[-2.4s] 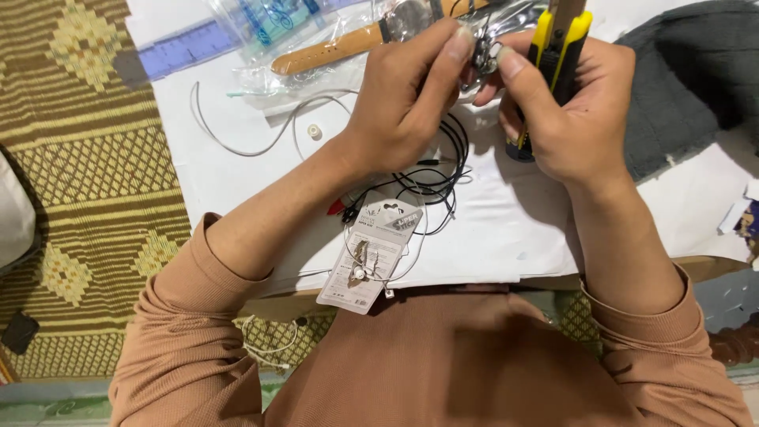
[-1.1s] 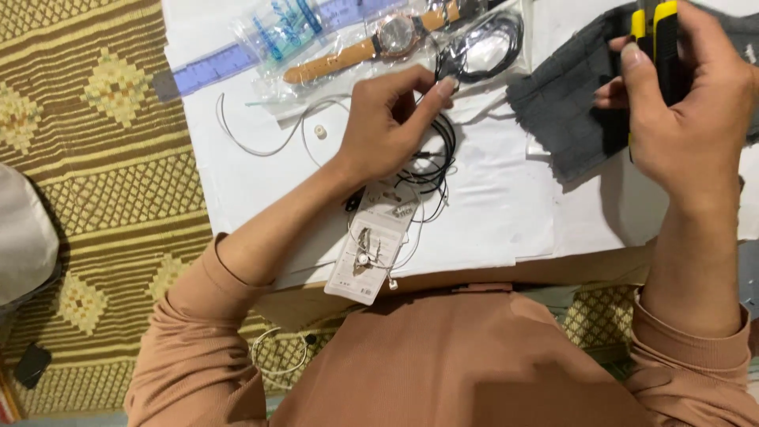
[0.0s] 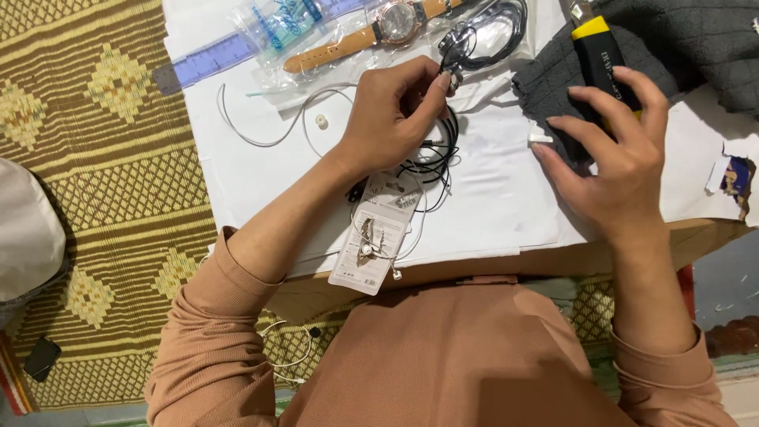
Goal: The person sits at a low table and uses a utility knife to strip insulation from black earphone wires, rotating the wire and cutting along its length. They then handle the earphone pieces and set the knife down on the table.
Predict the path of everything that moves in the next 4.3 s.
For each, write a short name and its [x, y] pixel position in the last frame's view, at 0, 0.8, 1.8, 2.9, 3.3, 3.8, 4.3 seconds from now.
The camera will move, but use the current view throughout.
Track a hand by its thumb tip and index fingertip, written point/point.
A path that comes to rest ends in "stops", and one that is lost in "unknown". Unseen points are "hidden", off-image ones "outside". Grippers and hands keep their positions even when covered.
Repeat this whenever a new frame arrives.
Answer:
yellow and black utility knife: [602, 62] [602, 79] stops
pink pen-shaped tool: hidden hidden hidden hidden hidden [506, 292] [604, 293]
dark grey quilted cloth: [652, 57] [672, 45] [642, 64] stops
white paper sheet: [685, 166] [621, 97] [626, 188] stops
right hand: [539, 142]/[554, 126] [652, 83]/[648, 84] [692, 157]/outside [491, 308]/[477, 289] [508, 291]/[510, 283] [506, 296]/[527, 295] [615, 319]/[649, 328]

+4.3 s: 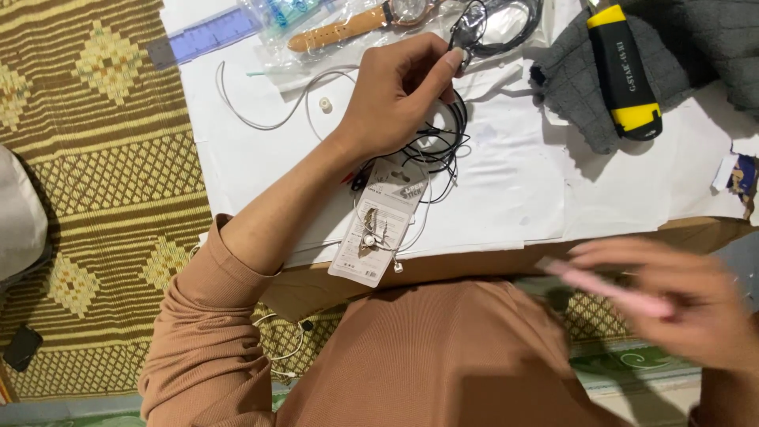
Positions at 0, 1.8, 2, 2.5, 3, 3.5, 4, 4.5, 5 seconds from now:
black wired earphones: [439, 133] [441, 135] [442, 138] [444, 144] [448, 146] [441, 142] stops
pink pen-shaped tool: [610, 289] [531, 136] stops
small clear bottle: hidden hidden hidden hidden hidden [505, 76] [518, 68] [507, 72] [501, 70]
right hand: [619, 315]/[653, 325] outside [608, 272]/[649, 270] [639, 277]/[644, 274] outside [508, 65]/[499, 54] [512, 65]/[498, 57] [503, 62]/[492, 60] [490, 73]/[493, 57]

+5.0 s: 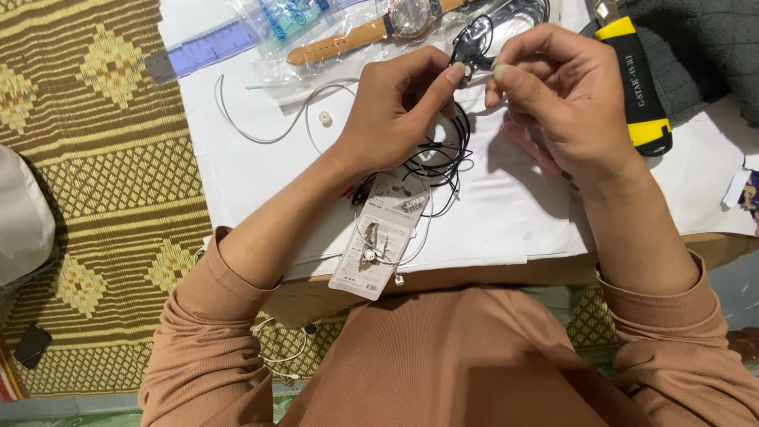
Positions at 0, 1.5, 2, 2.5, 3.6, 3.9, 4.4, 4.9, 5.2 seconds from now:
small clear bottle: [508, 78] hidden [516, 99] [520, 95] [520, 90] [521, 92] [522, 92] [547, 97] [531, 99]
left hand: [458, 77]/[461, 91] [454, 84]/[470, 103] [453, 82]/[464, 112] [474, 114]/[439, 114] [466, 103]/[466, 69] [470, 109]/[464, 67] [465, 98]/[466, 72] [457, 85]/[462, 38] [458, 86]/[460, 33]
right hand: [497, 81]/[500, 65] [473, 82]/[474, 97] [465, 87]/[465, 71] [475, 82]/[472, 71] [473, 76]/[482, 61] [472, 76]/[482, 63] [473, 77]/[481, 68] [502, 71]/[516, 69] [485, 93]/[497, 89]

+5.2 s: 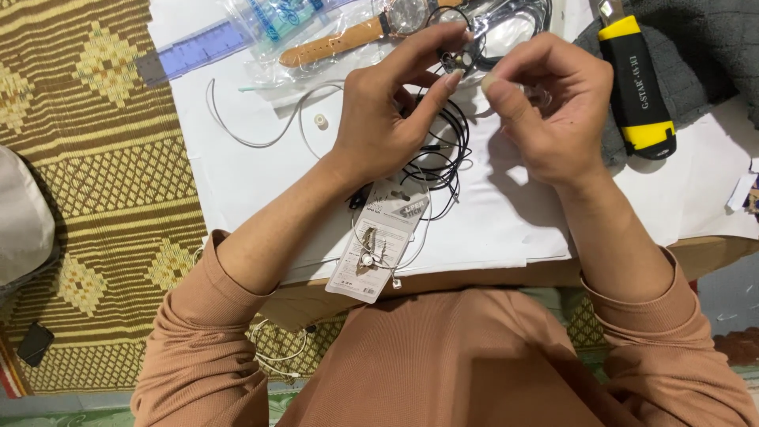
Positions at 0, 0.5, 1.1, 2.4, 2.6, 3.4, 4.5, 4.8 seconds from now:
small clear bottle: [535, 95] hidden hidden hidden hidden hidden [556, 118] [536, 122]
left hand: [458, 81]/[460, 24] [464, 95]/[472, 31] [463, 98]/[470, 36] [462, 89]/[469, 34] [461, 90]/[468, 33] [463, 93]/[470, 39] stops
right hand: [486, 89]/[499, 84] [511, 82]/[527, 64] [484, 62]/[483, 50] [491, 56]/[496, 51] [491, 60]/[498, 54] [496, 57]/[506, 51] [519, 87]/[539, 83] [510, 107]/[537, 97]

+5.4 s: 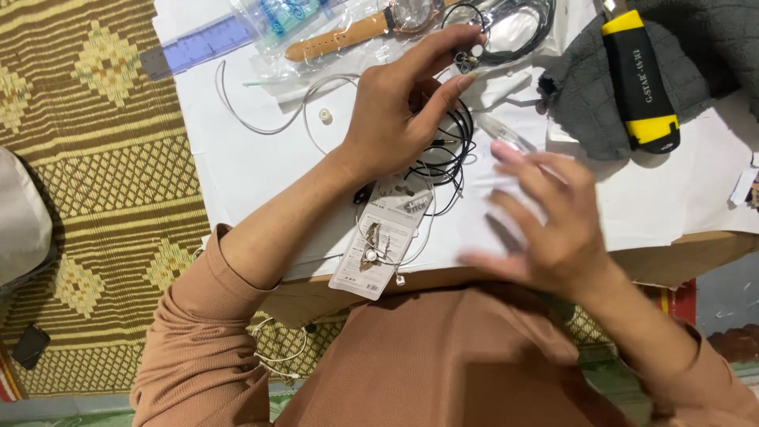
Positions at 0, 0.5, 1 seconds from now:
right hand: [453, 247]/[490, 185] [479, 218]/[464, 199] [477, 218]/[473, 199]

